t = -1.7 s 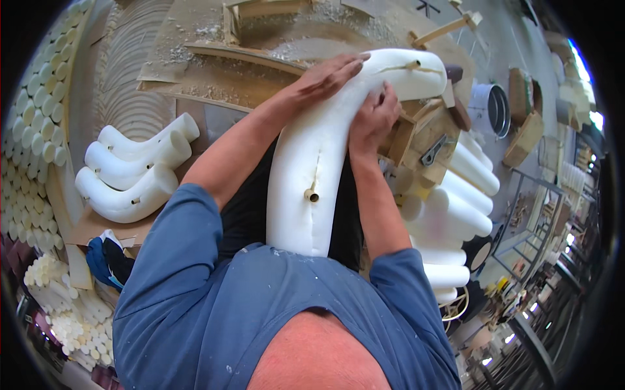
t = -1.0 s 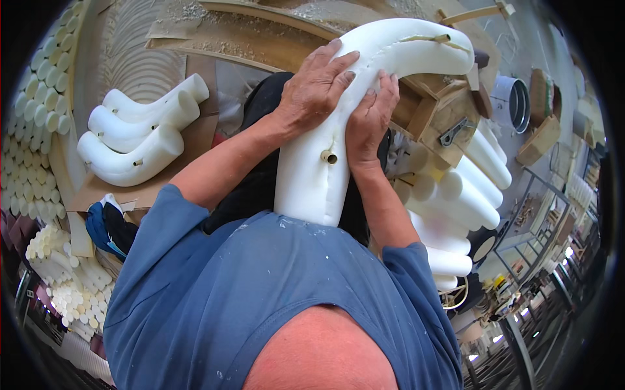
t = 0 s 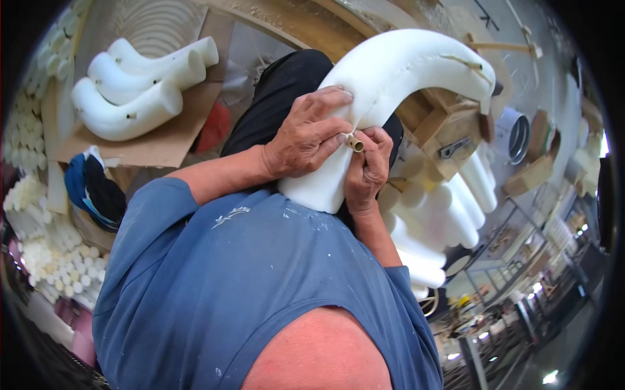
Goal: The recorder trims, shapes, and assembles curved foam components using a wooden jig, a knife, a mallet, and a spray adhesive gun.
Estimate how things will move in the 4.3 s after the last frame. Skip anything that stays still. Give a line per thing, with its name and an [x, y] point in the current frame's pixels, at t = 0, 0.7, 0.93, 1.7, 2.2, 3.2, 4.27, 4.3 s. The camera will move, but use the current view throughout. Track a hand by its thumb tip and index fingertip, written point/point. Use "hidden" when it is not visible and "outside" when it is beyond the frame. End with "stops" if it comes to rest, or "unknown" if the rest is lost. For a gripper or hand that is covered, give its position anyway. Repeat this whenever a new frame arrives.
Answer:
curved white foam tube with two metal pegs: [376, 78] [376, 77] [383, 86] [409, 69] [425, 84] [405, 51] [368, 63] [369, 66]
left hand: [339, 136]/[346, 128] [338, 141]/[341, 128] [333, 153]/[337, 135] [317, 25]/[332, 25] [318, 32]/[338, 20] [329, 78]/[321, 41] [376, 30]/[371, 12] [377, 33]/[371, 13]
right hand: [354, 144]/[353, 134] [364, 155]/[361, 142] [381, 159]/[377, 152] [371, 69]/[388, 63] [361, 79]/[392, 70] [346, 89]/[379, 85] [398, 52]/[411, 62] [398, 53]/[411, 63]

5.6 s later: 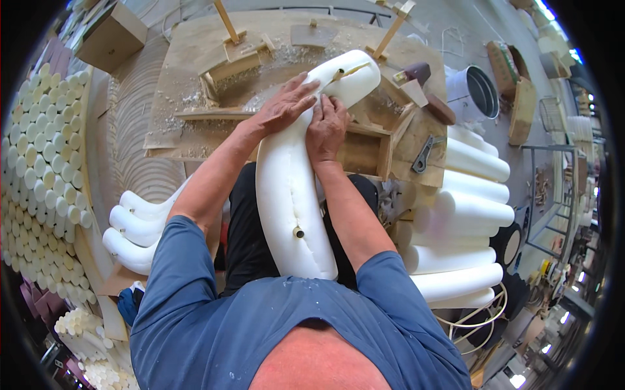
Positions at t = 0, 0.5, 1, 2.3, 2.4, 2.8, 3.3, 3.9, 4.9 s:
left hand: [312, 98]/[314, 79] [320, 86]/[326, 77] [288, 82]/[299, 75] [299, 86]/[300, 68] [301, 89]/[300, 71] [291, 51]/[300, 52] [310, 58]/[316, 51] [313, 53]/[317, 46] [300, 49]/[310, 49]
right hand: [317, 106]/[323, 94] [326, 98]/[331, 86] [336, 107]/[343, 91] [311, 96]/[313, 81] [310, 95]/[312, 80] [317, 80]/[321, 67] [331, 64]/[339, 58] [327, 60]/[333, 56] [318, 69]/[329, 59]

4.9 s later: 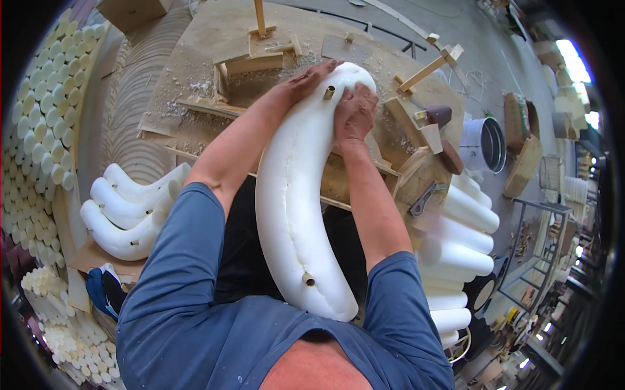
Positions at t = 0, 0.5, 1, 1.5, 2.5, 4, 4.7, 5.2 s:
curved white foam tube with two metal pegs: [291, 175] [292, 180] [295, 186] [293, 185] [323, 178] [333, 131] [333, 136] [333, 129]
left hand: [337, 65]/[345, 66] [322, 81]/[331, 78] [297, 95]/[303, 88] [277, 132]/[277, 117] [298, 143]/[304, 149] [285, 143]/[297, 135] [300, 155]/[296, 144] [290, 180]/[279, 155]
right hand: [349, 90]/[361, 83] [341, 99]/[354, 88] [339, 108]/[356, 94] [322, 133]/[345, 118] [322, 147]/[355, 144] [341, 137]/[356, 138] [326, 173]/[349, 164] [334, 175]/[349, 166]

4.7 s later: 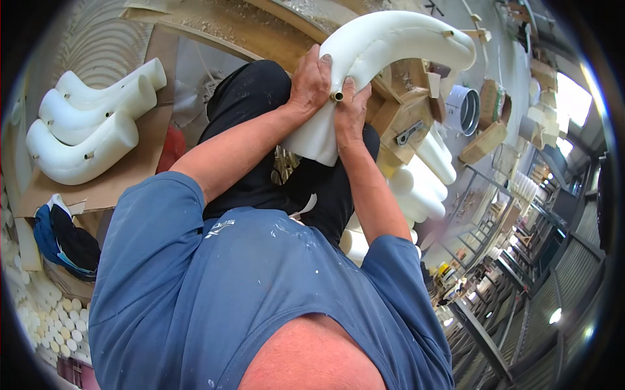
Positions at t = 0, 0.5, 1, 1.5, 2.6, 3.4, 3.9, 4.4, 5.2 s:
curved white foam tube with two metal pegs: [361, 47] [373, 40] [368, 40] [376, 44] [368, 47] [368, 45] [368, 41] [300, 41] [311, 54]
left hand: [325, 54]/[314, 44] [320, 72]/[307, 47] [325, 78]/[314, 52] [317, 95]/[308, 66] [355, 41]/[342, 23] [374, 9]/outside [393, 21]/[380, 8] outside [369, 9]/[370, 2]
right hand: [349, 77]/[362, 76] [360, 79]/[362, 78] [339, 82]/[364, 78] [351, 101]/[362, 88] [372, 62]/[382, 66] [410, 61]/[401, 68] [406, 45]/[404, 58] [349, 17]/[356, 32] [373, 15]/[378, 9]

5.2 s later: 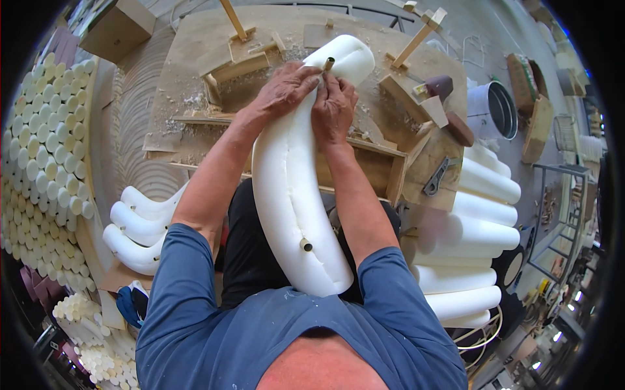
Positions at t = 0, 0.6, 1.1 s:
left hand: [312, 83]/[316, 71] [306, 82]/[310, 67] [262, 100]/[267, 91]
right hand: [321, 86]/[326, 74] [318, 91]/[324, 75] [320, 131]/[325, 121]

